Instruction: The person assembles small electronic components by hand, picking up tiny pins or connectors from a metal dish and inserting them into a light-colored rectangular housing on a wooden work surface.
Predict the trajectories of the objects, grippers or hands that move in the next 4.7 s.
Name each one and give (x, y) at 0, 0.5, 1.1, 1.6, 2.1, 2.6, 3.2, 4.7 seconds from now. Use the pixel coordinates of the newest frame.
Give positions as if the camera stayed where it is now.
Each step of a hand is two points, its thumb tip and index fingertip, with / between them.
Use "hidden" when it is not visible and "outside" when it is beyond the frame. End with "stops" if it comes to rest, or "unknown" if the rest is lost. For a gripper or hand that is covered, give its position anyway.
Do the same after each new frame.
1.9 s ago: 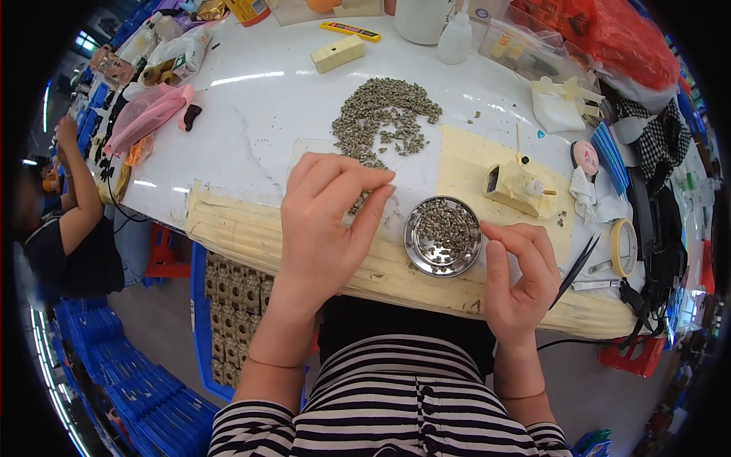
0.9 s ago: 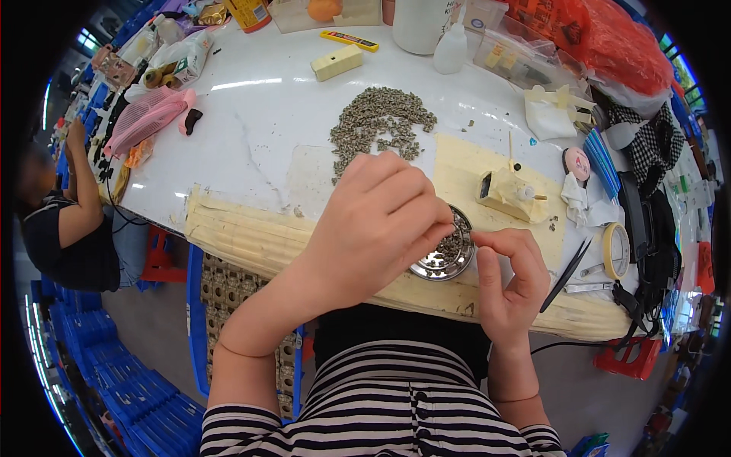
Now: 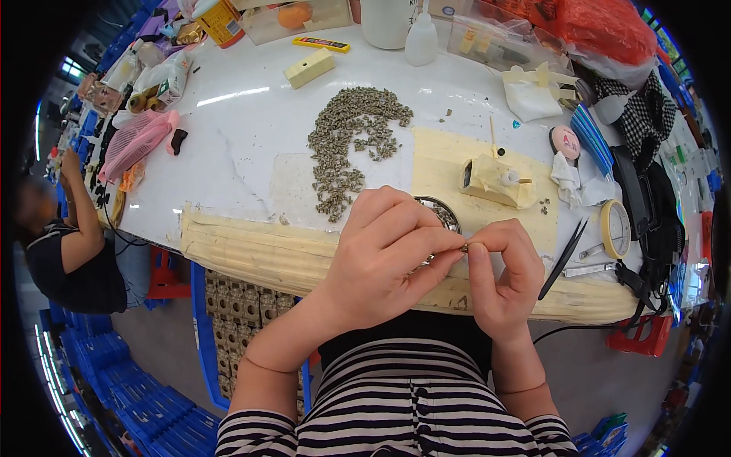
right hand: (467, 245)/(471, 248) (464, 250)/(466, 232) (465, 246)/(466, 241) (463, 249)/(469, 245) (463, 248)/(465, 236) (466, 246)/(468, 238) (463, 245)/(461, 230) (463, 258)/(466, 259)

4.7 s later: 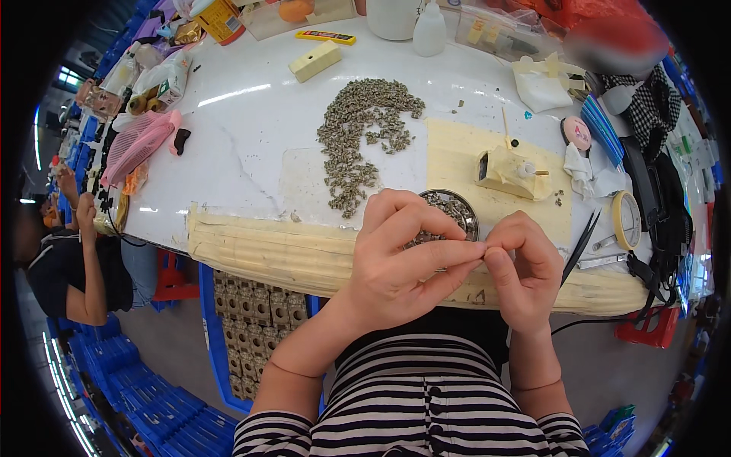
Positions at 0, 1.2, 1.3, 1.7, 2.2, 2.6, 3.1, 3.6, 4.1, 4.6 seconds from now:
tiny metal component: (483, 254) (467, 240) (467, 238) (465, 238) (469, 238) (469, 239) (468, 239) (469, 239) (468, 239) (473, 251)
needle applicator with tape-wrapped handle: (541, 173) (541, 173) (541, 173) (548, 176) (526, 229) (520, 231) (517, 231) (521, 232) (552, 167) (541, 162)
left hand: (463, 261)/(479, 246) (451, 240)/(457, 233) (449, 239)/(457, 233) (446, 239)/(454, 231) (451, 240)/(456, 233) (451, 241)/(456, 234) (451, 241)/(456, 233) (453, 241)/(458, 234) (450, 241)/(457, 235) (451, 255)/(467, 242)
right hand: (481, 252)/(484, 253) (543, 214)/(546, 206) (557, 195)/(562, 182) (548, 186)/(557, 177) (529, 232)/(516, 214) (521, 234)/(513, 219) (516, 235)/(509, 219) (525, 232)/(519, 219) (554, 168)/(561, 162) (472, 250)/(473, 246)

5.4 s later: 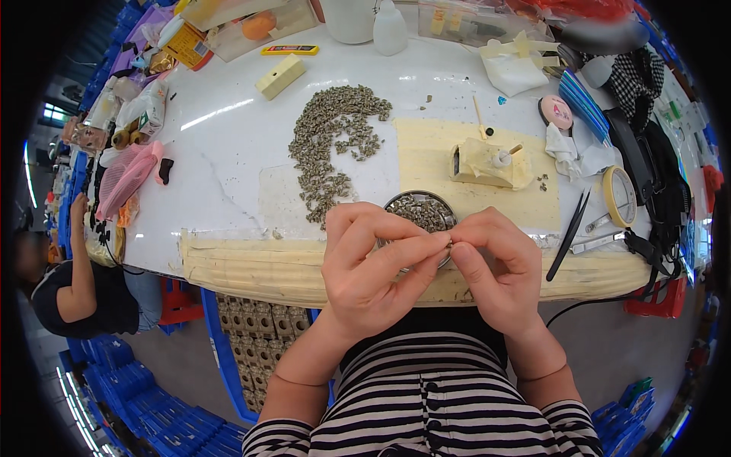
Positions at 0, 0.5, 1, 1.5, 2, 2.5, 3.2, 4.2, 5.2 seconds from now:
right hand: (444, 253)/(445, 239) (445, 260)/(446, 231) (446, 264)/(446, 232) (452, 259)/(455, 249) (448, 261)/(448, 234) (450, 261)/(455, 249) (450, 261)/(446, 235) (446, 260)/(445, 240) (445, 261)/(452, 242)

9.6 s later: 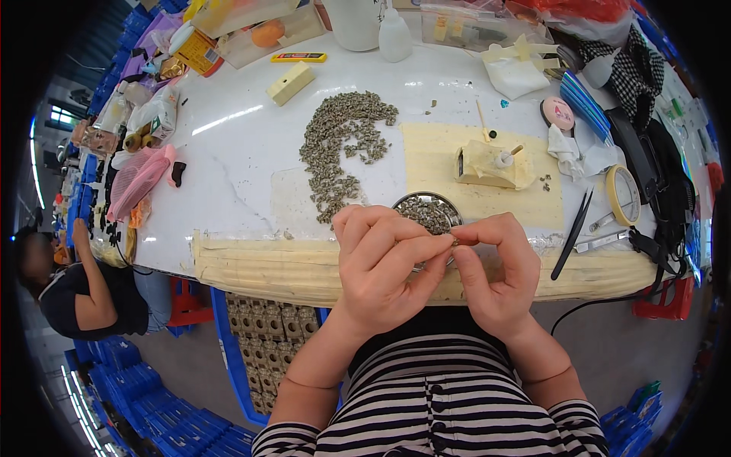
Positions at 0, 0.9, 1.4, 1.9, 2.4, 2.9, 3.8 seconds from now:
right hand: (451, 249)/(458, 235) (449, 254)/(457, 245) (453, 254)/(456, 234) (459, 250)/(465, 245) (460, 246)/(466, 247) (459, 247)/(465, 248) (453, 249)/(461, 238)

